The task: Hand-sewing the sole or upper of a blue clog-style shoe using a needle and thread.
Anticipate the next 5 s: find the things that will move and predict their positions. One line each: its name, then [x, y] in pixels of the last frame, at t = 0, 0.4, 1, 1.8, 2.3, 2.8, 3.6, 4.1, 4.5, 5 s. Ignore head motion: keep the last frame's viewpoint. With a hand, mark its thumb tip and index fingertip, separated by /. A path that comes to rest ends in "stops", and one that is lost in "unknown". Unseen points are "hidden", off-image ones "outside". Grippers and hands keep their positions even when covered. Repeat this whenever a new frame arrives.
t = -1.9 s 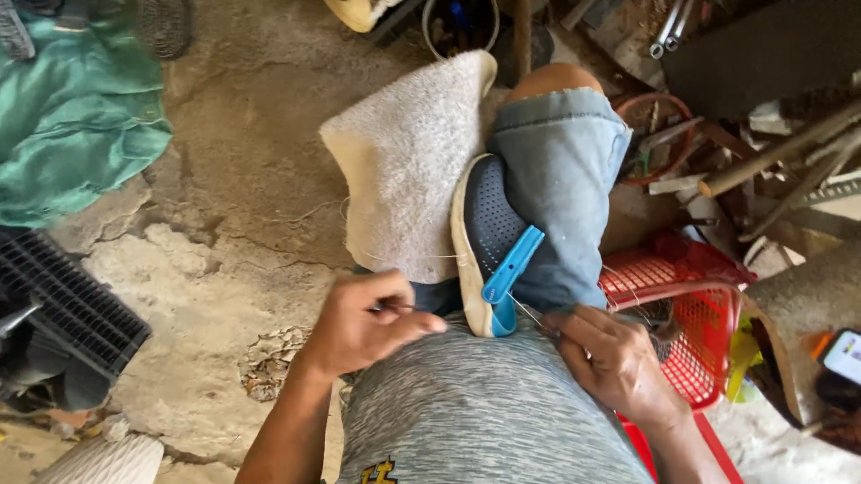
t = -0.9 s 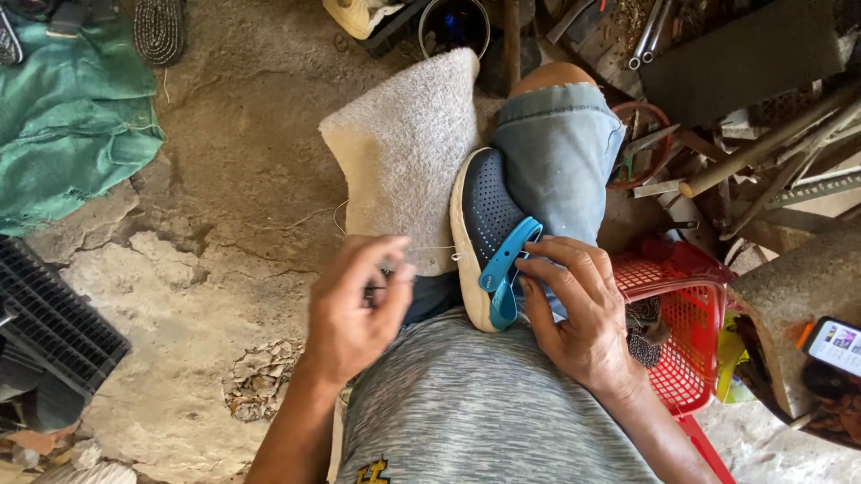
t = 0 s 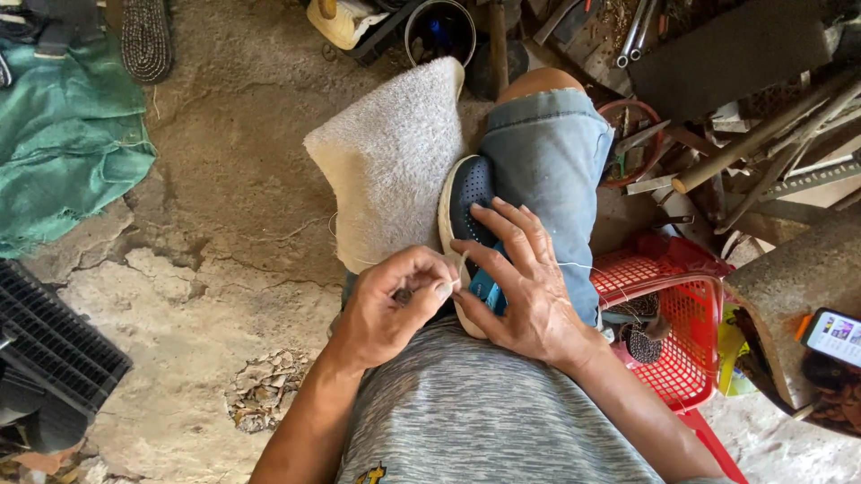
sewing awl needle: [410, 290] [417, 352] hidden hidden [294, 337] [356, 326] [429, 314] [438, 325] [434, 321] [430, 273]
white sewing thread: [455, 280] [444, 292] [433, 256] [431, 252] [407, 280] [356, 278] [453, 276] [461, 273] [513, 306] [448, 271]
left hand: [450, 285]/[452, 281] [440, 329]/[445, 326] [401, 256]/[410, 242] [408, 243]/[403, 186] [338, 336]/[324, 281] unknown
right hand: [451, 291]/[452, 246] [448, 283]/[440, 242] [522, 286]/[518, 266] [503, 279]/[515, 281] [503, 274]/[523, 290] [585, 322]/[595, 327] [511, 300]/[492, 288] [547, 328]/[524, 306] [551, 330]/[523, 315] [481, 306]/[484, 291]

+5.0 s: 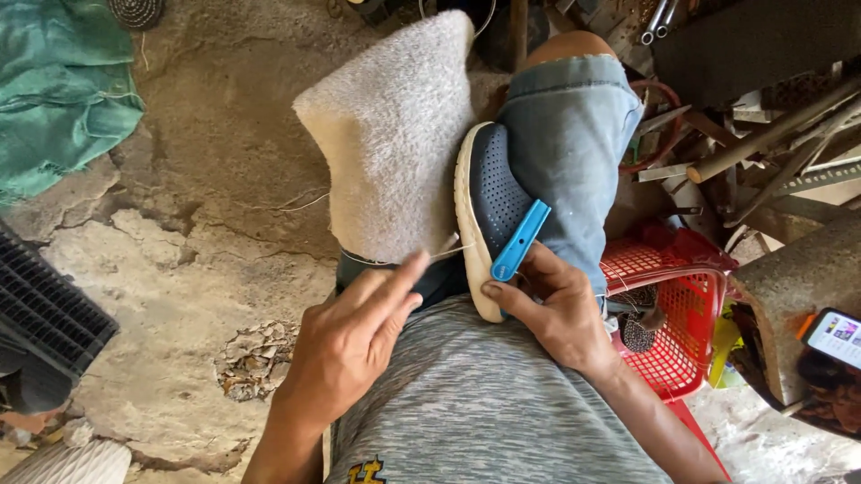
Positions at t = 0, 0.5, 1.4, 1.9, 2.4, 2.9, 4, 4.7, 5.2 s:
blue clog shoe: [495, 222] [496, 223] [494, 212] [486, 226] [456, 238] [465, 245] [483, 247] stops
sewing awl needle: [437, 251] [419, 285] [446, 262] [437, 254] hidden hidden hidden hidden hidden
white sewing thread: [455, 250] [452, 254] [459, 241] [586, 234] [533, 217] [547, 209] [548, 312] [572, 304] [505, 262]
left hand: [416, 304]/[420, 253] [424, 303]/[453, 265] [450, 279]/[472, 243] [408, 260]/[434, 246] [381, 253]/[393, 247] [385, 259]/[399, 249] [418, 271]/[438, 255] [414, 271]/[438, 270] [421, 268]/[444, 265]
right hand: [487, 288]/[491, 273] [490, 285]/[491, 274] [482, 276]/[487, 274] [643, 250]/[650, 253] [475, 320]/[523, 208] [488, 322]/[521, 210] [595, 338]/[584, 347] [670, 348]/[653, 353] [498, 265]/[490, 258]

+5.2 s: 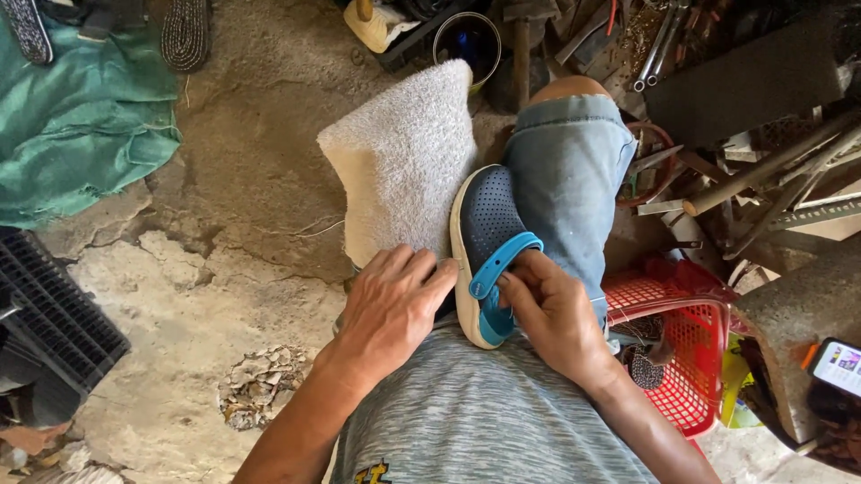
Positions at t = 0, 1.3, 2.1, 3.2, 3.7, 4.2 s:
sewing awl needle: hidden [270, 303] [396, 297] [422, 293] [327, 319] hidden
white sewing thread: [511, 276] [411, 272] [446, 260] [435, 262] [415, 285] [551, 300]
left hand: [432, 279]/[454, 278] [323, 303]/[263, 317] [424, 300]/[419, 289] [418, 292]/[403, 267] [368, 334]/[362, 324] [228, 288]/[236, 292]
right hand: [505, 279]/[497, 273] [531, 289]/[508, 270] [555, 286]/[565, 256] [544, 292]/[540, 276] [516, 283]/[524, 287] [591, 319]/[606, 337]

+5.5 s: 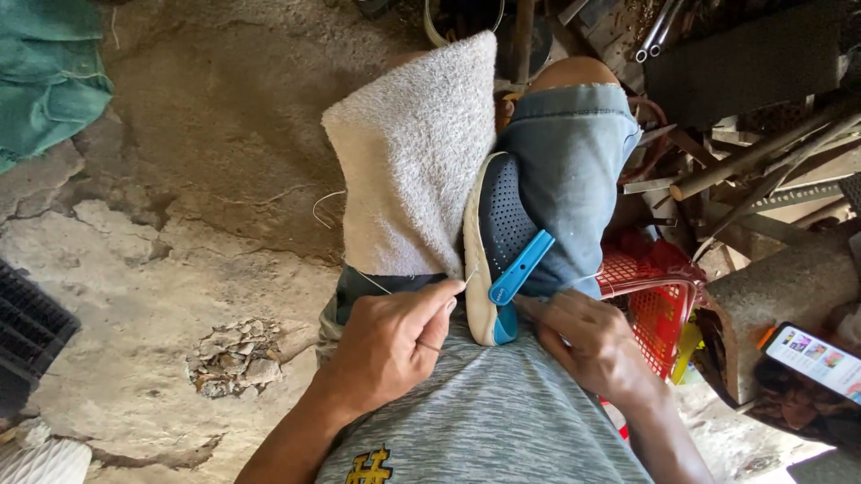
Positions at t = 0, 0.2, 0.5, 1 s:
sewing awl needle: [426, 347] [441, 353] [444, 358] [452, 360]
white sewing thread: [471, 276] [478, 278] [542, 311] [525, 296]
right hand: [537, 324]/[522, 306] [552, 338]/[531, 314] [567, 344]/[557, 337] [547, 321]/[541, 307]

